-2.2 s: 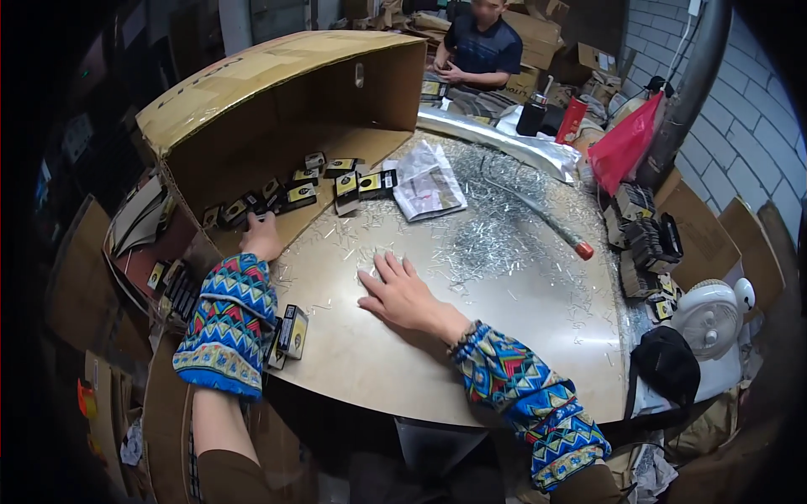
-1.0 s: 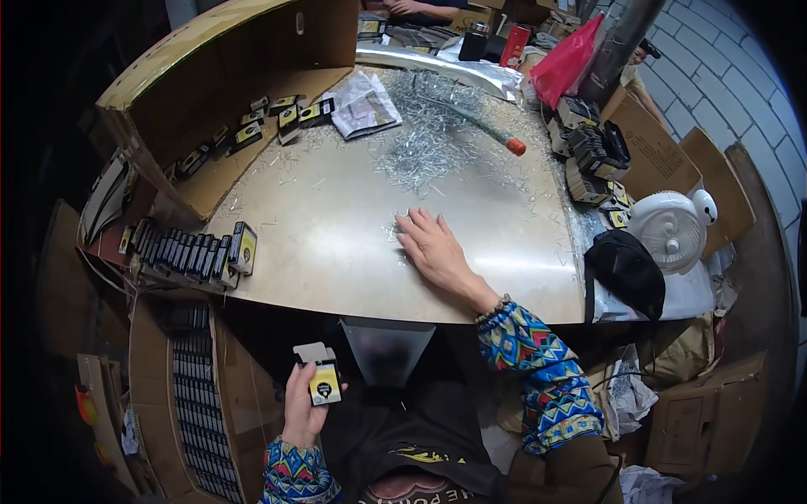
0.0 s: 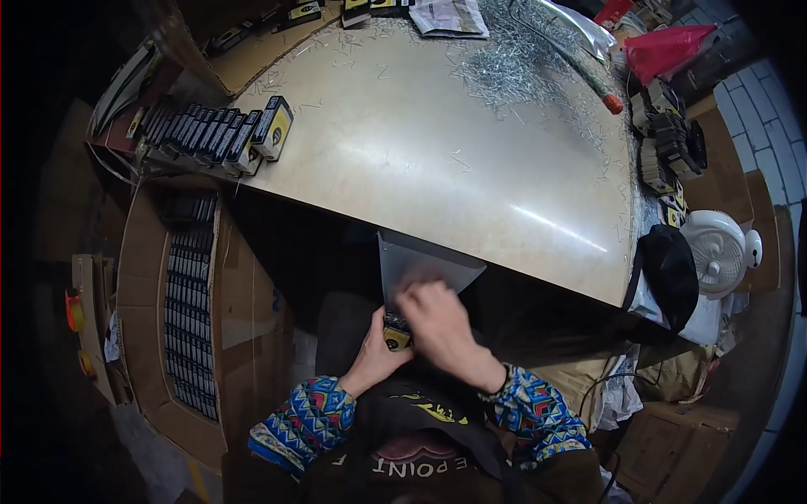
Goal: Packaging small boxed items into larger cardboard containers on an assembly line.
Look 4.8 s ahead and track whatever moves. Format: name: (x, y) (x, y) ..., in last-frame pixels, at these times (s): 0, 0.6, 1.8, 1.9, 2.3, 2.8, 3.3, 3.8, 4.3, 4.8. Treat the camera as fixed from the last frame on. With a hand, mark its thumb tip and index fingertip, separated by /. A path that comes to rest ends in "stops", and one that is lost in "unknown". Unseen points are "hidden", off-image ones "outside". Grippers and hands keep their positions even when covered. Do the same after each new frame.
small black and yellow box: (397, 334) (399, 316) (403, 293) (400, 293) (394, 285) (394, 285) (397, 284) (403, 282) (401, 275) (409, 269)
left hand: (413, 345)/(392, 308) (403, 338)/(386, 286) (418, 305)/(393, 262) (416, 306)/(394, 262) (423, 299)/(384, 254) (411, 298)/(388, 255) (413, 298)/(390, 251) (413, 294)/(393, 242) (414, 291)/(390, 236) (417, 291)/(396, 226)
right hand: (419, 315)/(403, 297) (430, 301)/(426, 291) (420, 275)/(421, 264) (411, 283)/(410, 272) (424, 296)/(423, 277) (412, 287)/(412, 277) (416, 271)/(419, 264) (423, 273)/(423, 261) (423, 269)/(420, 252) (433, 259)/(432, 252)

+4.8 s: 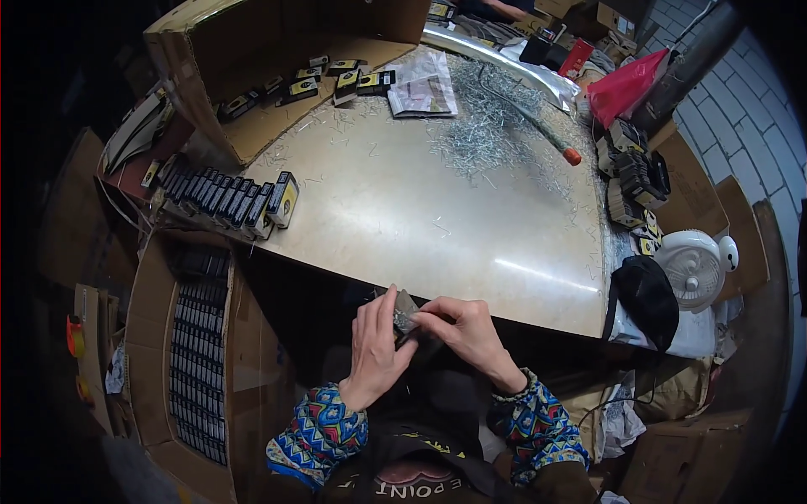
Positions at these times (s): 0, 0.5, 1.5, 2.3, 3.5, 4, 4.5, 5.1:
small black and yellow box: (403, 321) (401, 330) (406, 330) (399, 332) (406, 321) (405, 329) (402, 338) (398, 337)
left hand: (411, 341)/(391, 285) (419, 340)/(388, 288) (421, 346)/(398, 296) (420, 341)/(393, 299) (420, 339)/(395, 285) (418, 345)/(402, 290) (416, 350)/(408, 295) (421, 343)/(401, 303)
right hand: (423, 313)/(423, 307) (413, 324)/(412, 315) (420, 317)/(420, 303) (414, 332)/(414, 306) (436, 302)/(429, 287) (427, 323)/(433, 316) (426, 321)/(429, 317) (425, 337)/(423, 312)

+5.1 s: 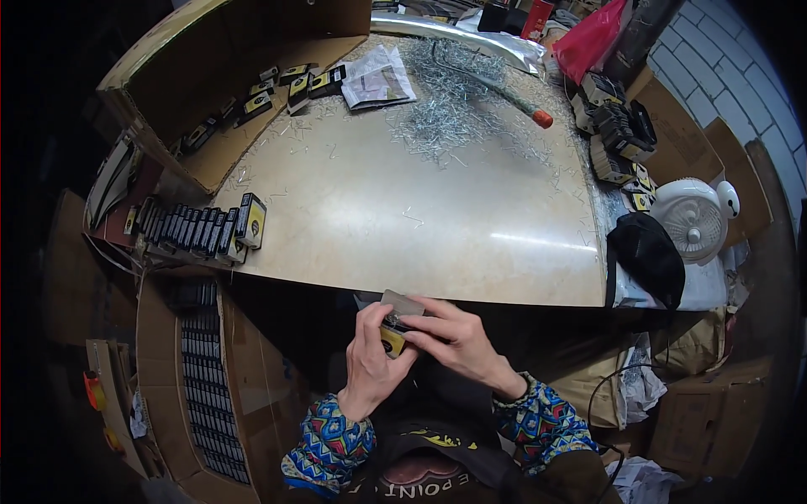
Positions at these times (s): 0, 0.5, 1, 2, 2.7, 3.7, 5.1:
small black and yellow box: (395, 334) (396, 331) (389, 325) (277, 219) (274, 220) (263, 216) (263, 216)
small black and yellow box: (299, 91) (299, 91) (299, 91) (299, 91) (274, 91) (342, 222) (352, 219)
left hand: (413, 339)/(383, 302) (405, 339)/(383, 305) (404, 330)/(379, 306) (259, 129)/(269, 102) (270, 109)/(263, 82) (365, 228)/(341, 204) (374, 229)/(342, 199)
right hand: (413, 333)/(406, 308) (405, 325)/(401, 313) (404, 332)/(396, 318) (460, 145)/(463, 126) (285, 227)/(267, 190) (462, 128)/(475, 113) (466, 104)/(468, 101)

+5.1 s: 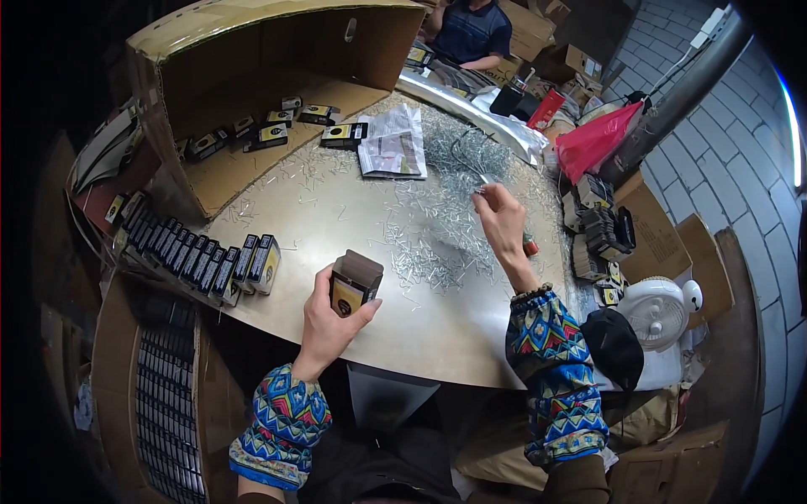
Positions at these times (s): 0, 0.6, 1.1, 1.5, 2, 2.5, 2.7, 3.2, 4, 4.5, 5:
right hand: (476, 194)/(479, 191) (488, 188)/(489, 184) (458, 214)/(465, 210) (429, 244)/(434, 224) (467, 195)/(467, 189) (448, 223)/(453, 221) (470, 200)/(474, 191) (455, 242)/(462, 223) (431, 254)/(428, 234) (424, 265)/(426, 243) (420, 271)/(424, 252)

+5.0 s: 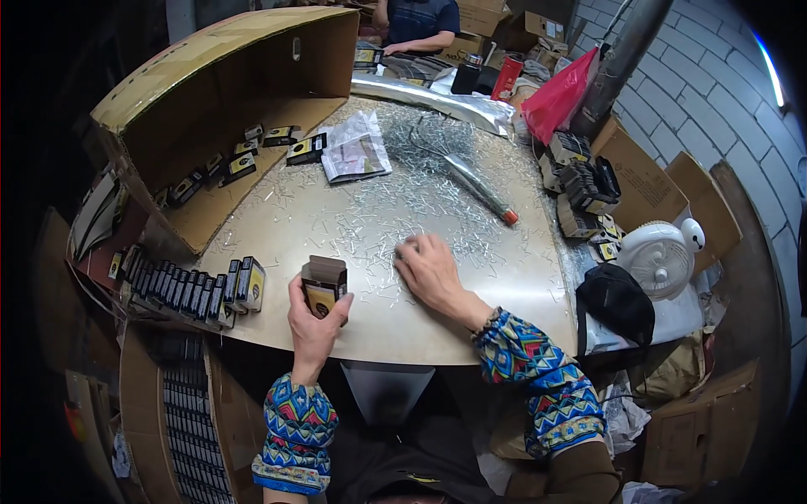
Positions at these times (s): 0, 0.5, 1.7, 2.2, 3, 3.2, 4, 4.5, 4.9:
small black and yellow box: (324, 291) (320, 374) (387, 438) (372, 444) (377, 424) (376, 422) (378, 418) (374, 409) (434, 325)
left hand: (349, 297)/(323, 274) (293, 343)/(318, 358) (384, 433)/(380, 423) (385, 456)/(359, 423) (401, 428)/(353, 394) (402, 427)/(351, 391) (397, 423)/(361, 393) (391, 413)/(367, 395) (391, 380)/(365, 342)
right hand: (401, 262)/(400, 243) (426, 300)/(421, 282) (415, 407)/(389, 396) (405, 439)/(386, 426) (383, 424)/(378, 411) (382, 418)/(379, 404) (385, 422)/(379, 403) (385, 410)/(382, 398) (459, 329)/(451, 313)

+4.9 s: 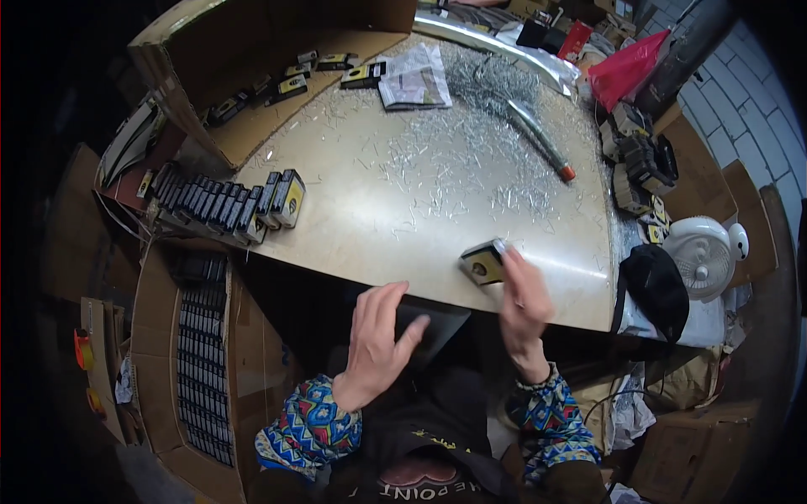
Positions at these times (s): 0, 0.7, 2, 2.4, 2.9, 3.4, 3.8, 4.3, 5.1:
small black and yellow box: (484, 263) (317, 206) stops
small black and yellow box: (362, 76) (362, 76) (361, 367) (400, 388) (402, 378) (382, 386) (408, 358) (401, 331) (410, 332)
left hand: (424, 319)/(404, 273) (316, 109)/(322, 88) (346, 346)/(350, 340) (398, 372)/(399, 362) (421, 387)/(395, 361) (399, 387)/(379, 366) (424, 384)/(394, 326) (418, 346)/(389, 310) (422, 349)/(396, 300)
right hand: (505, 276)/(501, 255) (463, 221)/(463, 198) (407, 239)/(407, 207) (399, 312)/(403, 276) (420, 365)/(405, 345) (404, 384)/(393, 368) (419, 348)/(416, 338) (424, 340)/(426, 311) (422, 321)/(422, 313)

